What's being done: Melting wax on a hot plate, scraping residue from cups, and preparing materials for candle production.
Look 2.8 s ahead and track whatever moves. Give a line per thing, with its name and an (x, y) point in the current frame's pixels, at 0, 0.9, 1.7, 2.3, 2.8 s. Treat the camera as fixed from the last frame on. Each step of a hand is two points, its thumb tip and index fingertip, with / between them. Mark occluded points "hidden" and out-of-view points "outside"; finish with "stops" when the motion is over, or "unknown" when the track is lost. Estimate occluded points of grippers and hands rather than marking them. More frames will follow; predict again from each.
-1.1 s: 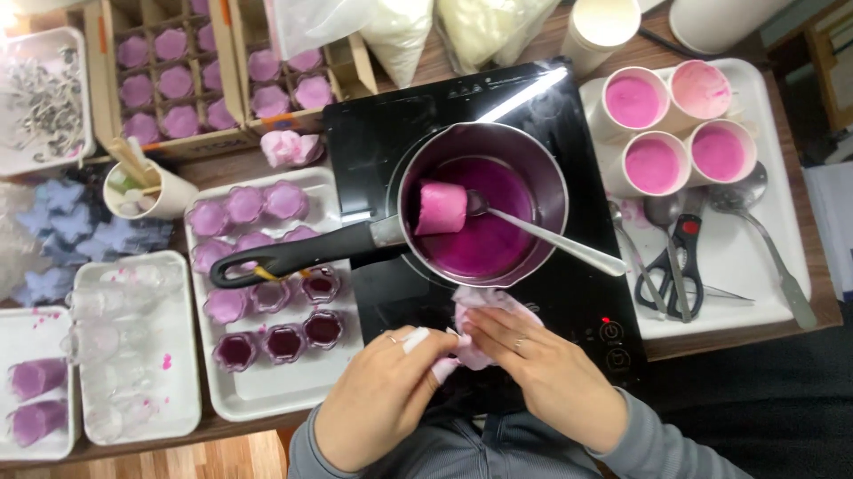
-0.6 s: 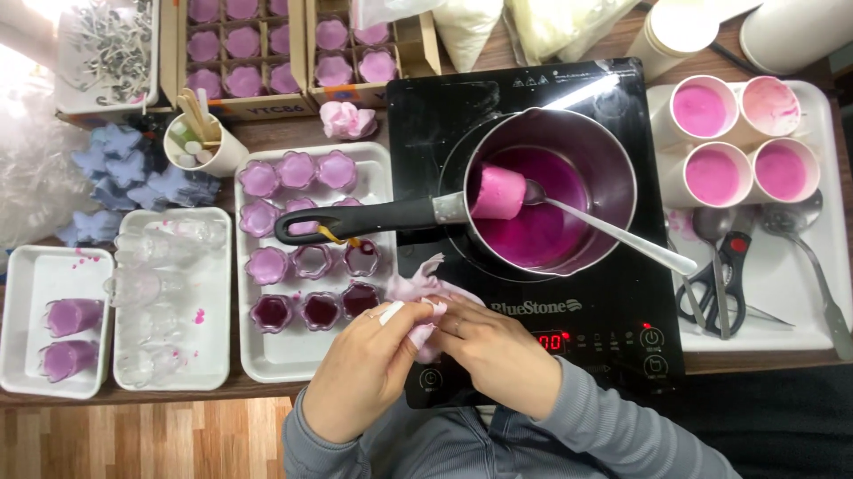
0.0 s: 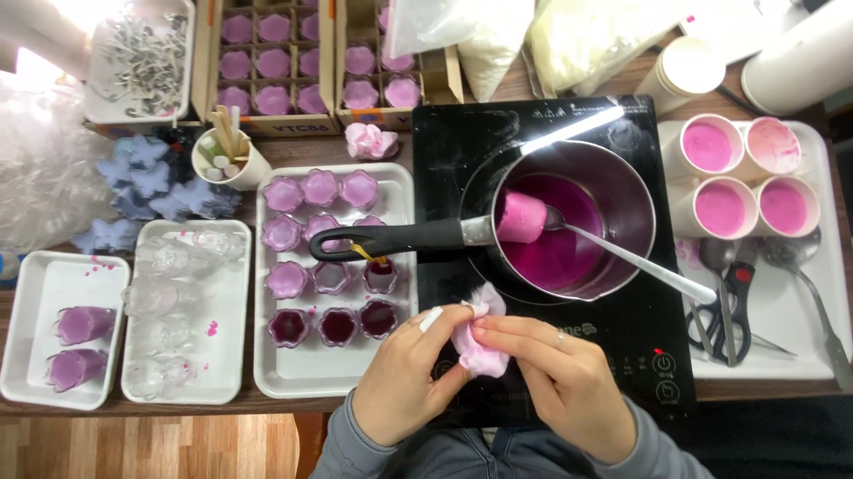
crumpled pink-stained tissue: (481, 335) (437, 355) (393, 326) (337, 266) (302, 174)
left hand: (474, 365)/(470, 311) (413, 354)/(416, 344) (375, 343)/(372, 317) (315, 289)/(312, 269) (276, 198)/(261, 178)
right hand: (515, 345)/(485, 328) (452, 361)/(453, 343) (420, 330)/(422, 319) (390, 291)/(354, 233) (336, 193)/(342, 172)

